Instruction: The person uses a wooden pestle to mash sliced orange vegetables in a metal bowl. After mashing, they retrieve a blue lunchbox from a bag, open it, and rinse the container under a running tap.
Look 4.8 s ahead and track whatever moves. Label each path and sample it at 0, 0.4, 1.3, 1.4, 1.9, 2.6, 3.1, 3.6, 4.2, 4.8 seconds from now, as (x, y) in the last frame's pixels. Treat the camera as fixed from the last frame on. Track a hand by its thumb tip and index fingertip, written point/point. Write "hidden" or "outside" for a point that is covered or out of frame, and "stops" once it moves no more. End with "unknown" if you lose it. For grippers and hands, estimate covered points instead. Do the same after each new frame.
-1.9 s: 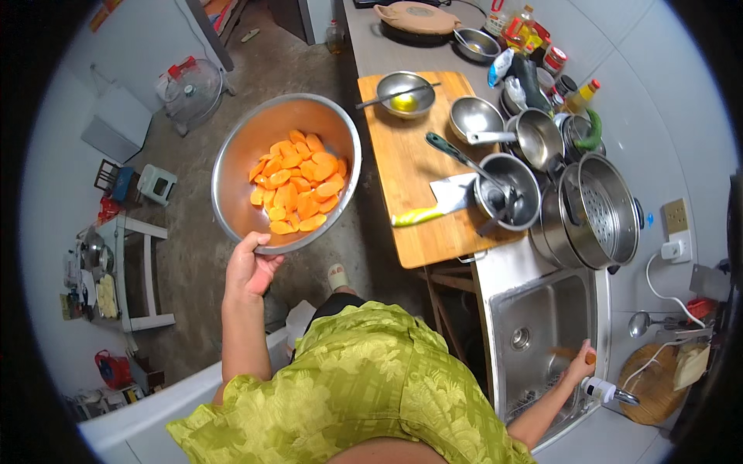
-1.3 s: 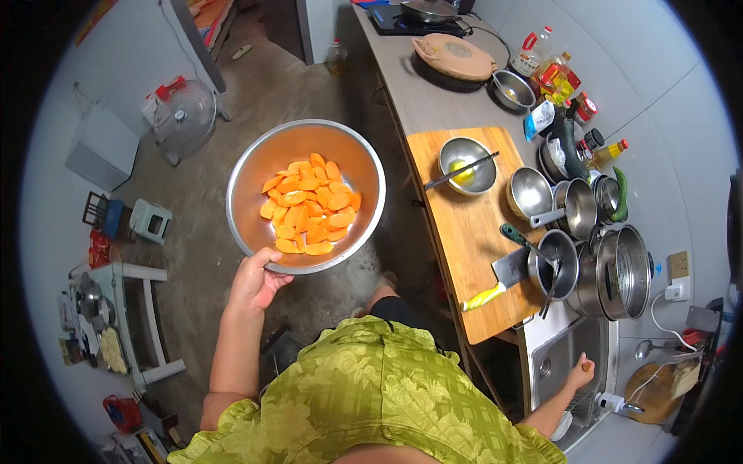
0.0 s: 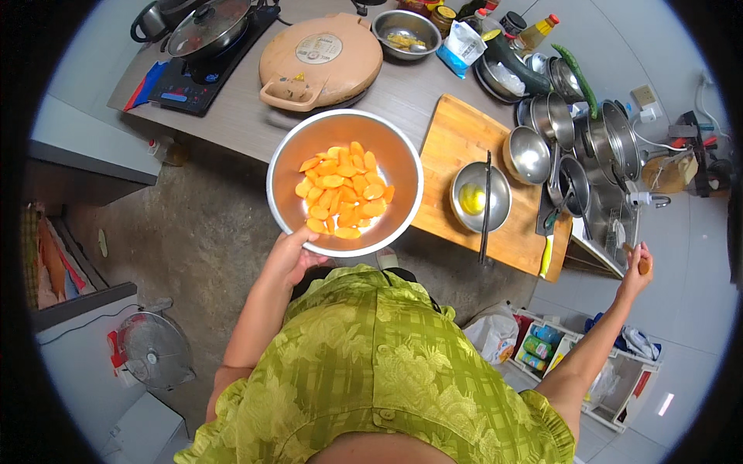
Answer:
long wooden pestle: (637, 259) (603, 239) (403, 144) (402, 148) (399, 151) (389, 169) (410, 160) (412, 160) (400, 146) (393, 135)
left hand: (315, 231)/(320, 224) (320, 218)/(325, 211) (301, 192)/(286, 159) (298, 188)/(285, 157) (296, 184)/(286, 156) stops
right hand: (639, 248)/(637, 250) (663, 337)/(653, 296) (468, 102)/(437, 115) (464, 101)/(434, 116) (443, 112)/(418, 130) (438, 129)/(414, 148) (472, 125)/(442, 139) (483, 129)/(446, 139) (451, 108)/(423, 124) (440, 94)/(415, 112)

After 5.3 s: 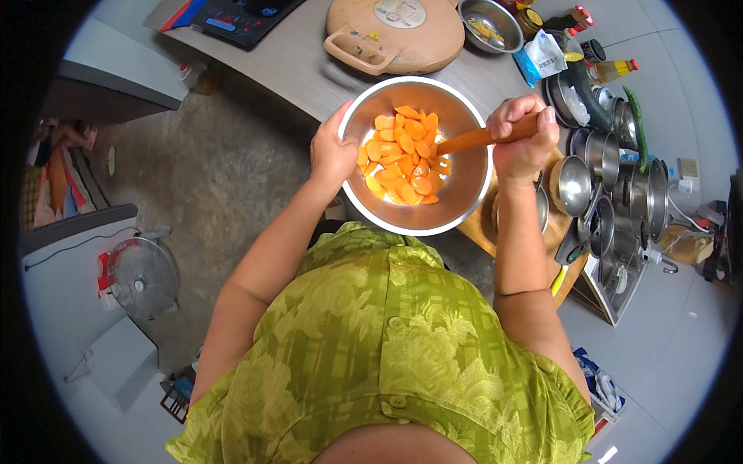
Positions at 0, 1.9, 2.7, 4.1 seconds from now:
long wooden pestle: (490, 135) (493, 120) (503, 116) (499, 169)
left hand: (349, 136)/(351, 104) (355, 127)/(362, 96) stops
right hand: (550, 111)/(515, 118) (560, 104)/(523, 106) (565, 96)/(526, 99) (564, 161)/(531, 160)

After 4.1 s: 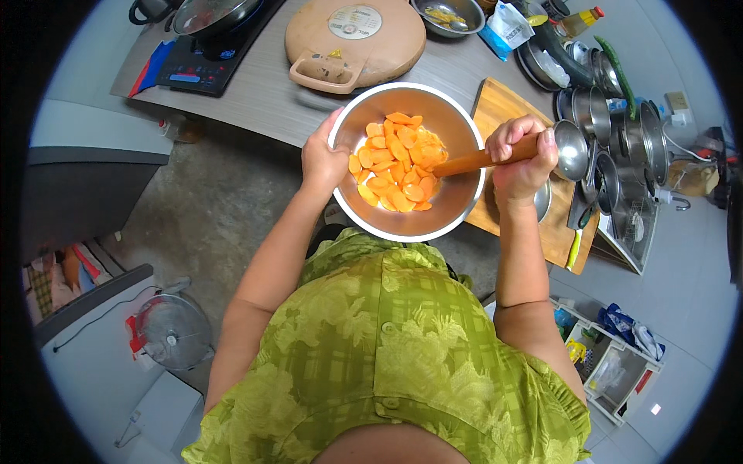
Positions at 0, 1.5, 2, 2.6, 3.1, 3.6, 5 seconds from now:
large metal bowl of orange slices: (406, 162) (405, 161) (404, 162) (404, 160) (404, 158) (404, 155) (401, 141)
long wooden pestle: (488, 158) (473, 166) (468, 154) (489, 160) (506, 171) (476, 175) (474, 167)
round beige electric griddle: (355, 38) (355, 38) (355, 38) (355, 38) (355, 38) (355, 38) (332, 20)
left hand: (341, 145)/(341, 112) (339, 145)/(339, 112) (339, 144)/(340, 111) (338, 145)/(338, 113) (338, 143)/(340, 109) (347, 138)/(338, 115) (287, 49)/(293, 55)
right hand: (550, 134)/(517, 141) (545, 162)/(505, 162) (534, 138)/(496, 143) (566, 147)/(526, 148) (582, 180)/(540, 172) (551, 173)/(511, 171) (540, 182)/(509, 167)

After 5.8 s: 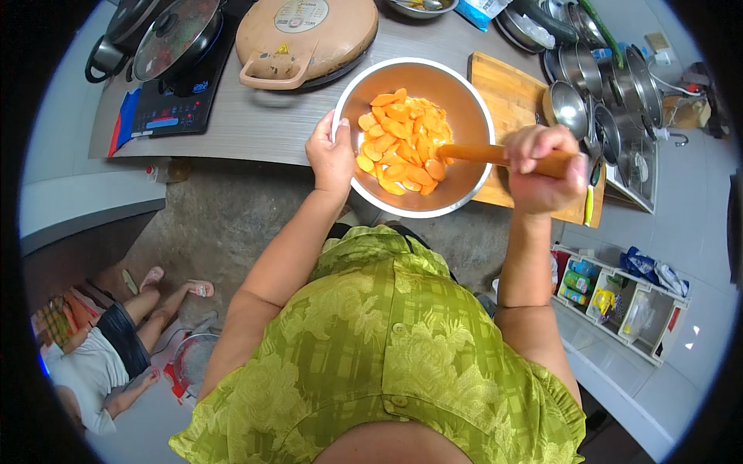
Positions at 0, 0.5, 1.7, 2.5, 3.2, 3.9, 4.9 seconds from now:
long wooden pestle: (505, 155) (510, 145) (493, 139) (484, 123) (491, 113) (474, 110) (490, 134)
left hand: (345, 122)/(341, 111) (342, 125)/(335, 108) (344, 128)/(336, 101) (343, 124)/(340, 93) (345, 126)/(343, 92) stops
right hand: (587, 165)/(543, 156) (585, 136)/(539, 135) (561, 110)/(525, 117) (547, 96)/(513, 103) (568, 92)/(527, 96) (526, 68)/(494, 84) (552, 100)/(519, 112)

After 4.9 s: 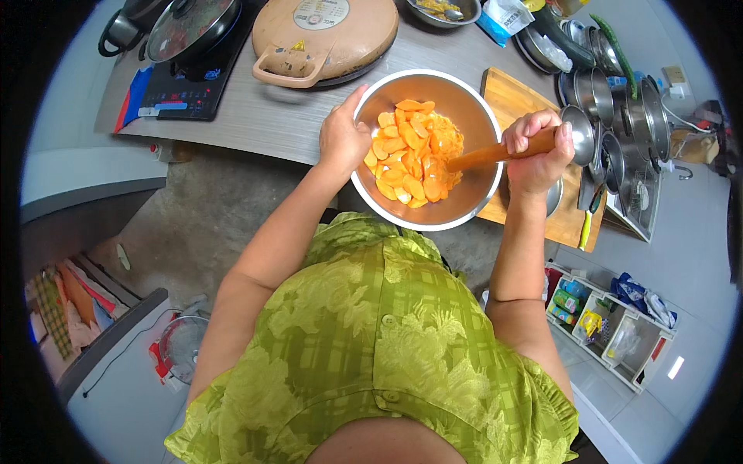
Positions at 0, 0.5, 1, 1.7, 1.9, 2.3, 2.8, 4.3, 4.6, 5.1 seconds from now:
long wooden pestle: (502, 152) (495, 152) (502, 150) (492, 144) (505, 141) (500, 133) (504, 129) (517, 150) (489, 159) (499, 169)
right hand: (566, 126)/(532, 133) (562, 142)/(526, 142) (582, 141)/(540, 137) (570, 133)/(528, 133) (587, 132)/(544, 130) (577, 116)/(536, 118) (582, 114)/(539, 114) (593, 126)/(550, 131) (555, 127)/(516, 135) (581, 162)/(540, 157)

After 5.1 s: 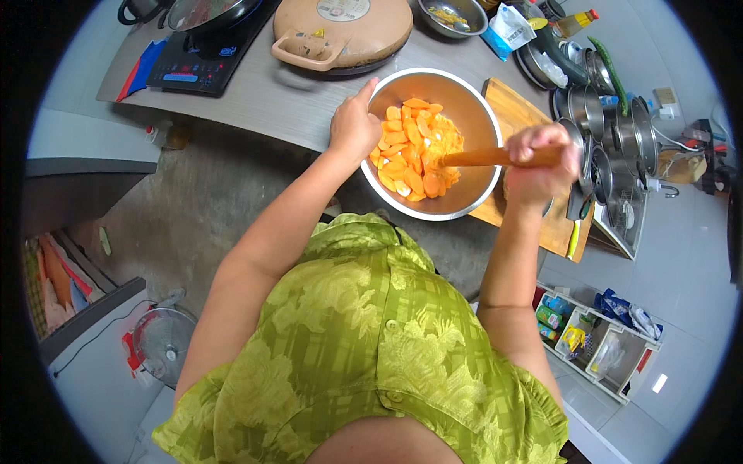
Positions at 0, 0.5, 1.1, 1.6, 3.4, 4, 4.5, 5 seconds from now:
long wooden pestle: (504, 157) (507, 149) (478, 136) (473, 131) (498, 128) (485, 129) (485, 103) (509, 94)
right hand: (579, 151)/(542, 147) (578, 151)/(538, 147) (538, 109)/(500, 118) (534, 98)/(499, 112) (578, 118)/(530, 120) (551, 116)/(511, 120) (553, 78)/(515, 83) (569, 74)/(530, 78)

